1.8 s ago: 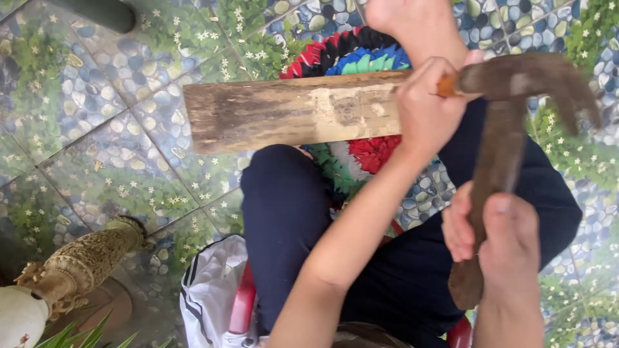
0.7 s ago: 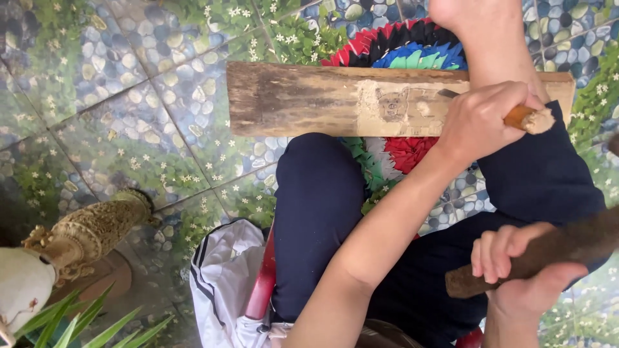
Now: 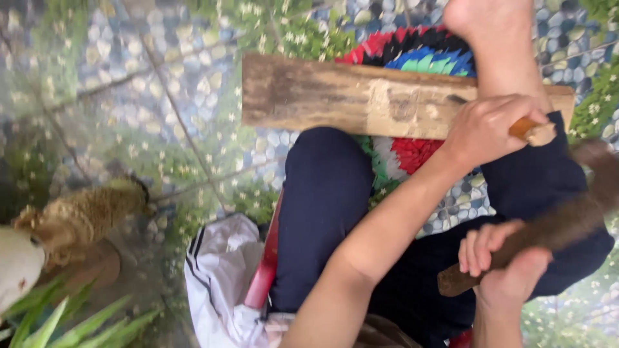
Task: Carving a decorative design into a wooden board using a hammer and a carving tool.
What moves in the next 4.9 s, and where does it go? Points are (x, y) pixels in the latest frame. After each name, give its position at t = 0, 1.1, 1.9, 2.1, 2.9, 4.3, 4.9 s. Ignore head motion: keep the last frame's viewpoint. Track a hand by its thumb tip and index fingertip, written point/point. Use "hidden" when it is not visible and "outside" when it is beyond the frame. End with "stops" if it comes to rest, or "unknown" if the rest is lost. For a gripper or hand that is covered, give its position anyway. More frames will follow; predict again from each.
claw hammer with wooden handle: (556, 226) (539, 230) (575, 251) (581, 252) (596, 263) outside outside
carving chisel with orange wooden handle: (503, 120) (500, 126) (514, 130) (502, 128) (503, 126) (507, 138) (501, 128)
left hand: (524, 124)/(538, 122) (532, 133)/(530, 130) (546, 132)/(547, 138) (525, 130)/(531, 136) (531, 128)/(529, 132) (567, 138)/(528, 145) (547, 118)/(526, 133)
right hand: (543, 253)/(493, 248) (516, 257)/(475, 250) (552, 281)/(495, 262) (556, 283)/(496, 264) (572, 293)/(510, 270) outside/(553, 267) (607, 290)/(542, 268)

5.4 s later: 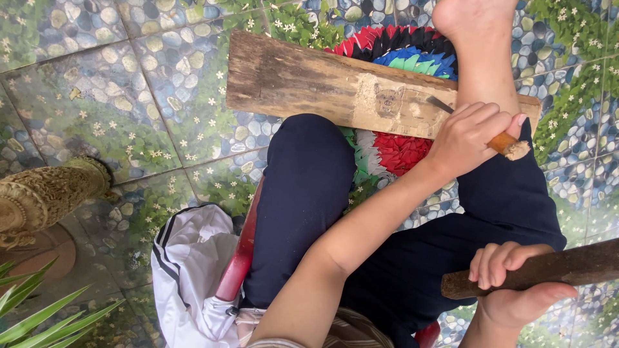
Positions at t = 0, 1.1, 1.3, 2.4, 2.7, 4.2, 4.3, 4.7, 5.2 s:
claw hammer with wooden handle: (577, 266) (574, 264) (573, 262) (549, 228) (549, 231) outside outside outside (603, 315)
carving chisel with orange wooden handle: (480, 128) (479, 129) (478, 128) (483, 115) (483, 116) (385, 116) (369, 154) (389, 184) (378, 178)
left hand: (520, 119)/(502, 134) (521, 121)/(500, 135) (521, 123)/(500, 138) (521, 100)/(503, 120) (520, 100)/(498, 125) (387, 123)/(405, 81) (388, 155)/(401, 126) (405, 195)/(408, 191) (396, 182)/(405, 162)
right hand: (567, 288)/(509, 267) (567, 287)/(506, 265) (564, 287)/(505, 265) (541, 253)/(484, 241) (540, 249)/(484, 235) (354, 271)/(356, 265) (375, 261)/(376, 255) (496, 249)/(498, 242) outside

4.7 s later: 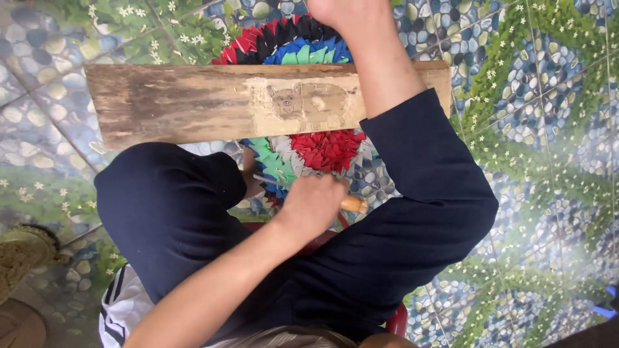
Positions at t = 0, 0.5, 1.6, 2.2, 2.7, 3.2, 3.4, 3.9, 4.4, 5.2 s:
claw hammer with wooden handle: (575, 306) (526, 282) (472, 131) (471, 132) (470, 131) (469, 131) (468, 130) (467, 130) (467, 128) (476, 220)
carving chisel with orange wooden handle: (313, 193) (300, 190) (291, 181) (296, 182) (295, 182) (299, 179) (317, 168) (310, 62) (306, 68) (350, 101)
left hand: (330, 201)/(334, 196) (318, 190)/(323, 167) (300, 174)/(307, 170) (305, 177)/(307, 169) (304, 172)/(309, 171) (311, 175)/(318, 165) (358, 163)/(332, 174) (335, 34)/(314, 76) (326, 40)/(314, 79) (377, 104)/(369, 114)
right hand: (437, 228)/(437, 221) (571, 214)/(570, 196) (446, 145)/(442, 134) (446, 145)/(443, 135) (445, 145)/(440, 134) (445, 144)/(439, 134) (443, 143)/(438, 133) (443, 140)/(439, 132) (442, 140)/(439, 130) (436, 242)/(410, 249)

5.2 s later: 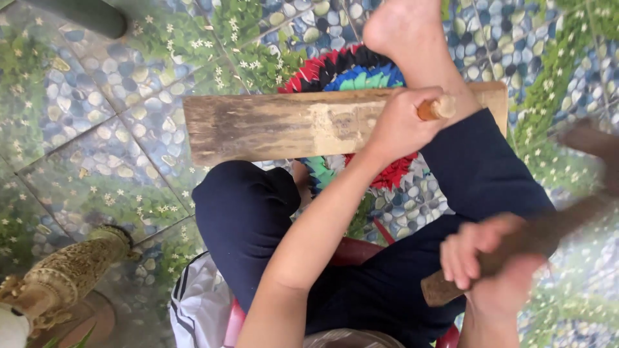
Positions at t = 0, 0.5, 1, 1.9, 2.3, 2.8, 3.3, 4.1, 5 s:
claw hammer with wooden handle: (556, 225) (502, 192) (569, 290) (514, 295) (553, 257) (586, 227) (585, 226) (574, 236) (560, 247)
carving chisel with orange wooden handle: (414, 111) (421, 112) (442, 117) (445, 119) (423, 107) (356, 95) (359, 93) (434, 116) (438, 117)
left hand: (441, 113)/(434, 123) (455, 109)/(459, 95) (468, 112)/(469, 116) (462, 122)/(479, 102) (450, 109)/(459, 91) (369, 62)/(363, 93) (379, 61)/(368, 97) (467, 116)/(464, 124) (459, 120)/(460, 131)
right hand: (510, 246)/(484, 251) (511, 224)/(467, 235) (610, 232)/(578, 244) (485, 256)/(460, 243) (567, 266)/(530, 256) (591, 245)/(540, 235) (588, 244)/(537, 235) (568, 266)/(521, 249) (577, 270)/(513, 252)

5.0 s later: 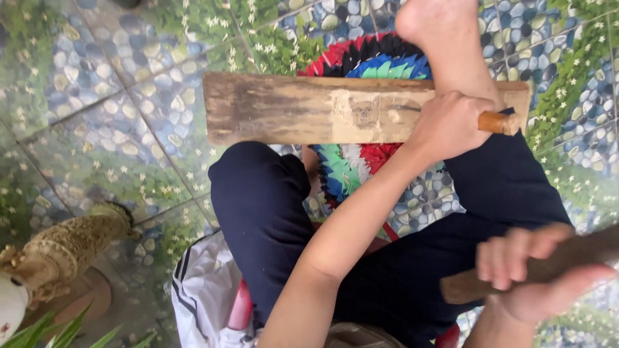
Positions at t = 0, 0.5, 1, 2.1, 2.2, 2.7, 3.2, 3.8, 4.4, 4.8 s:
claw hammer with wooden handle: (585, 251) (540, 196) (605, 307) (560, 227) (562, 229) (572, 247) (508, 258) (515, 282) (509, 256) (567, 271)
carving chisel with orange wooden handle: (462, 116) (463, 117) (458, 116) (429, 154) (422, 156) (439, 152) (440, 150) (439, 147) (438, 146) (429, 153)
left hand: (483, 121)/(482, 132) (484, 121)/(481, 131) (487, 119)/(469, 135) (458, 171)/(447, 169) (447, 167)/(432, 172) (459, 161)/(458, 170) (458, 155)/(460, 169) (455, 155)/(460, 167) (454, 151)/(457, 164) (458, 172)/(447, 172)
right hand: (602, 274)/(534, 253) (547, 221)/(493, 230) outside/(603, 307) (570, 259)/(507, 248) (573, 260)/(511, 249) (576, 280)/(517, 264) (452, 268)/(446, 283) (441, 280)/(441, 306) (451, 265)/(456, 260) (518, 261)/(516, 273)

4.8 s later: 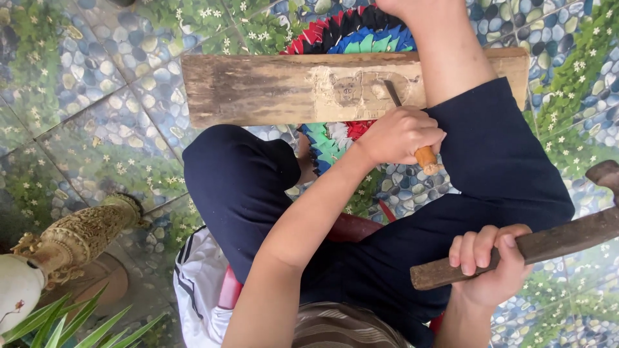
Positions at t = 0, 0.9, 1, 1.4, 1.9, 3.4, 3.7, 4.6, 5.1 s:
claw hammer with wooden handle: (551, 243) (550, 257) (542, 252) (549, 258) (582, 257) (573, 233) (579, 231) stops
carving chisel with orange wooden handle: (411, 130) (416, 125) (411, 130) (416, 114) (349, 72) (358, 82) (354, 77) (352, 59) (358, 60)
left hand: (442, 147)/(431, 148) (437, 140)/(435, 146) (436, 154)/(423, 147) (466, 120)/(445, 126) (353, 73)/(374, 76) (368, 72)/(373, 73) (355, 72)/(368, 71) (373, 64)/(377, 54) (374, 60)/(379, 50)
right hand: (501, 236)/(498, 247) (486, 252)/(485, 256) (478, 247)/(477, 253) (485, 252)/(483, 259) (527, 254)/(532, 252) (542, 230)/(541, 232) stops

